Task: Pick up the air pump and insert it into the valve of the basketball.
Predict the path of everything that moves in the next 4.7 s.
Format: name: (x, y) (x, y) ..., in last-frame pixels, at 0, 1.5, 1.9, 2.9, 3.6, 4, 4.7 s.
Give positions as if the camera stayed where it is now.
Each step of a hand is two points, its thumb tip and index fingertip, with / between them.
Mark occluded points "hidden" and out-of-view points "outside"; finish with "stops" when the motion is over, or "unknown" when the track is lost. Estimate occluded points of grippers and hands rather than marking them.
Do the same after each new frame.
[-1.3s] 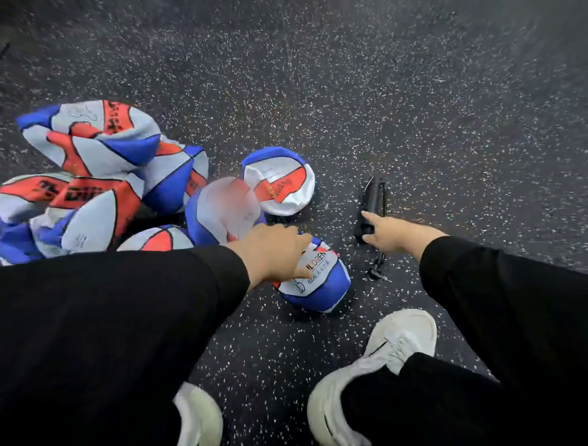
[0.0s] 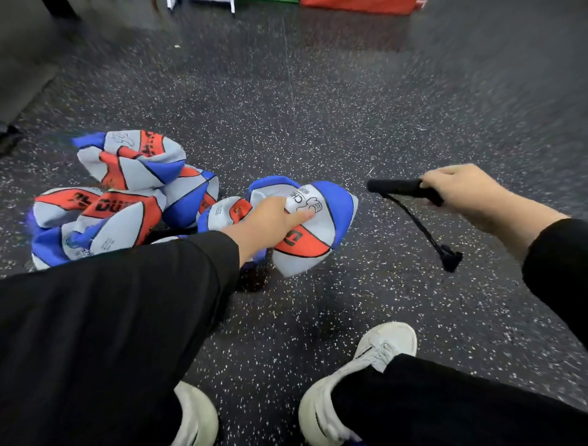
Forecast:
red, white and blue basketball: (312, 225) (271, 136) (247, 168) (222, 61) outside (266, 4) (265, 17)
black air pump with hose: (409, 189) (344, 143) (323, 148) (362, 183) (366, 170) (369, 178) (356, 191)
left hand: (311, 210)/(294, 225) (265, 94)/(248, 128) (251, 129)/(228, 160) outside/(201, 50) outside outside/(221, 27) outside/(243, 9)
right hand: (425, 181)/(422, 194) (335, 136)/(327, 145) (341, 124)/(307, 156) outside outside outside outside

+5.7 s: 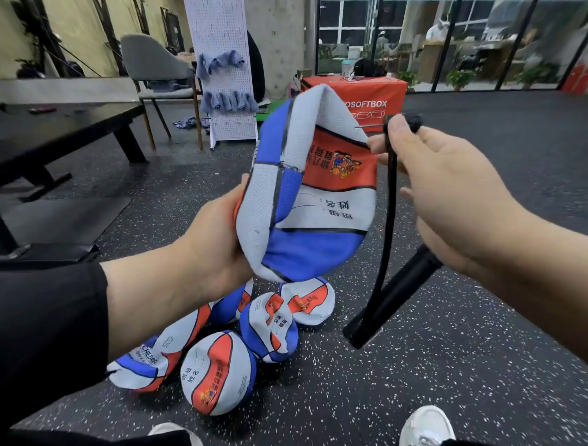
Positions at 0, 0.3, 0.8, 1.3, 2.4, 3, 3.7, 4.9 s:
red, white and blue basketball: (308, 186) (309, 180) (295, 164) (317, 176) (298, 166) (300, 172) (304, 152) (323, 164)
black air pump with hose: (392, 295) (375, 282) (364, 315) (376, 275) (374, 313) (365, 322) (365, 306) (384, 288)
left hand: (268, 196)/(285, 236) (261, 176)/(312, 200) (284, 179)/(281, 163) (289, 204)/(291, 189) (300, 117)/(247, 124) (308, 150)/(288, 175) (283, 147)/(287, 153) (312, 219)/(331, 190)
right hand: (392, 117)/(369, 152) (389, 113)/(367, 146) (393, 131)/(376, 165) (415, 120)/(400, 155) (368, 127)/(343, 166) (363, 141)/(330, 178) (374, 122)/(342, 161) (407, 120)/(382, 155)

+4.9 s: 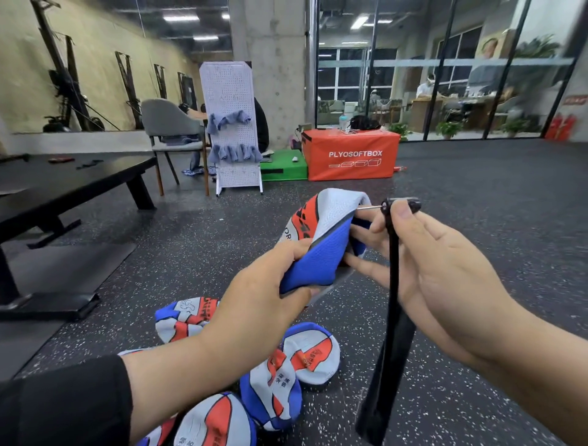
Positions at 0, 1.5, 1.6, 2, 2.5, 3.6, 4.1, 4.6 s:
red, white and blue basketball: (323, 241) (315, 213) (320, 215) (326, 229) (327, 231) (331, 237) (331, 246) (316, 240)
black air pump with hose: (386, 368) (388, 349) (385, 343) (382, 369) (388, 355) (387, 368) (385, 364) (386, 356)
left hand: (315, 287)/(331, 266) (286, 239)/(277, 191) (288, 240)/(284, 195) (284, 229)/(299, 205) (280, 223)/(312, 205) (278, 217)/(306, 209) (319, 240)/(322, 245) (313, 278)/(303, 241)
right hand: (396, 209)/(376, 237) (411, 191)/(379, 213) (407, 182)/(379, 211) (402, 182)/(365, 198) (391, 186)/(375, 212) (389, 177)/(361, 193) (415, 195)/(377, 214) (429, 180)/(394, 203)

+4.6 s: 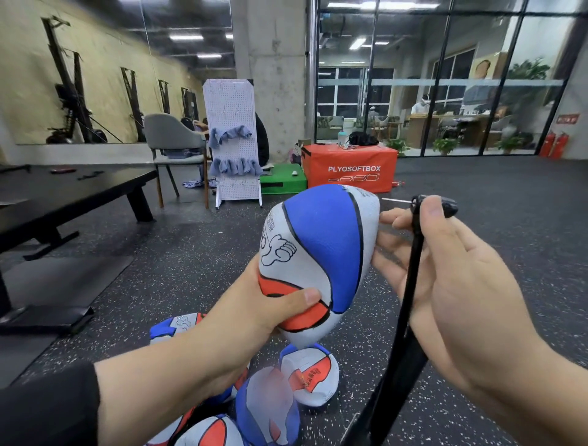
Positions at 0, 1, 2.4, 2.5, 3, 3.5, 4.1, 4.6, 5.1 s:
red, white and blue basketball: (317, 260) (316, 263) (315, 277) (317, 278) (321, 287) (315, 281) (319, 283) (316, 285) (309, 282)
black air pump with hose: (390, 386) (433, 391) (455, 415) (459, 413) (473, 432) (428, 383) (454, 402) (419, 409) (443, 378)
left hand: (314, 300)/(303, 261) (312, 295)/(280, 260) (309, 300)/(278, 276) (309, 301)/(278, 279) (323, 305)/(292, 285) (315, 278)/(280, 260) (321, 281)/(279, 269) (323, 264)/(285, 261) (307, 267)/(274, 258)
right hand: (431, 206)/(396, 227) (389, 212)/(382, 243) (368, 246)/(390, 271) (366, 246)/(393, 272) (361, 266)/(395, 293) (386, 226)/(375, 224) (374, 241)/(365, 248) (362, 260)/(349, 261) (376, 231)/(367, 235)

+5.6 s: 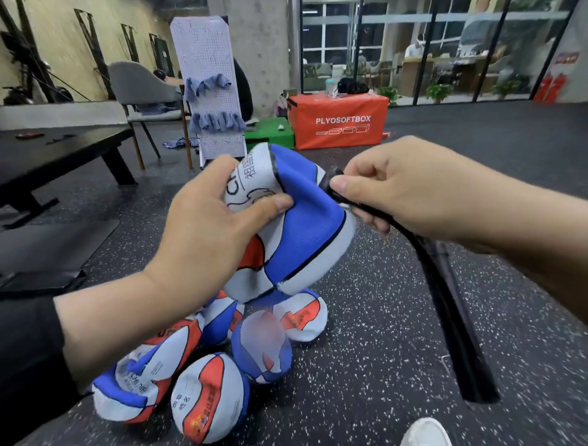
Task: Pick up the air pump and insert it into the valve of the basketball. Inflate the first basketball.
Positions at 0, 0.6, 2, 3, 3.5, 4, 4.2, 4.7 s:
red, white and blue basketball: (287, 223) (303, 195) (298, 257) (345, 375) (334, 379) (335, 374) stops
black air pump with hose: (457, 317) (366, 227) (400, 290) (383, 403) (365, 418) (368, 418) (363, 420) (358, 387)
left hand: (285, 195)/(258, 196) (307, 156)/(286, 161) (304, 228)/(288, 238) (344, 356)/(340, 344) (321, 361)/(316, 364) (352, 401)/(350, 399) (343, 386)/(340, 394) (304, 320)/(310, 323)
right hand: (333, 182)/(363, 214) (384, 204)/(390, 203) (384, 266)/(373, 236) (382, 388)/(393, 379) (369, 407)/(384, 401) (365, 403)/(377, 381) (357, 403)/(366, 391) (353, 337)/(365, 336)

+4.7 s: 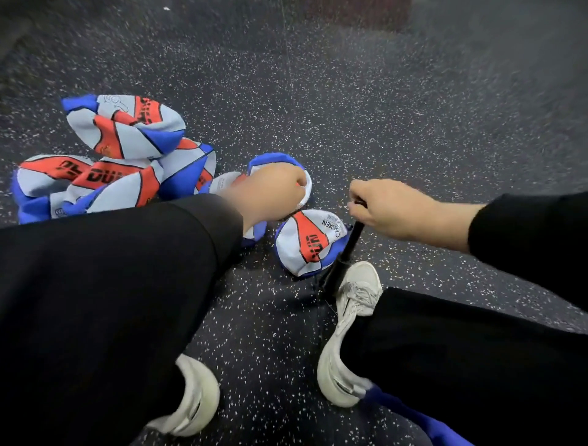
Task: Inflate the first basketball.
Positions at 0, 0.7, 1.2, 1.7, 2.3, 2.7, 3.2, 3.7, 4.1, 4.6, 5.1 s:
black air pump with hose: (342, 257) (338, 269) (331, 277) (338, 255) (334, 272) (337, 269) (341, 255) (328, 279) (340, 260) (329, 280) (338, 268)
left hand: (293, 181)/(297, 187) (262, 210)/(248, 205) (242, 232)/(237, 209) (232, 220)/(230, 204) (233, 226)/(234, 224) (235, 222)/(229, 221) (228, 219)/(227, 219) (229, 218)/(228, 217) (229, 214)/(231, 212) stops
right hand: (348, 207)/(362, 208) (332, 209)/(352, 219) (332, 226)/(344, 238) (342, 186)/(352, 196) (337, 235)/(337, 237) (348, 227)/(352, 233) (355, 184)/(355, 193) (337, 261)/(329, 257) (360, 190)/(353, 186) (337, 254)/(330, 245) (352, 212)/(352, 219)

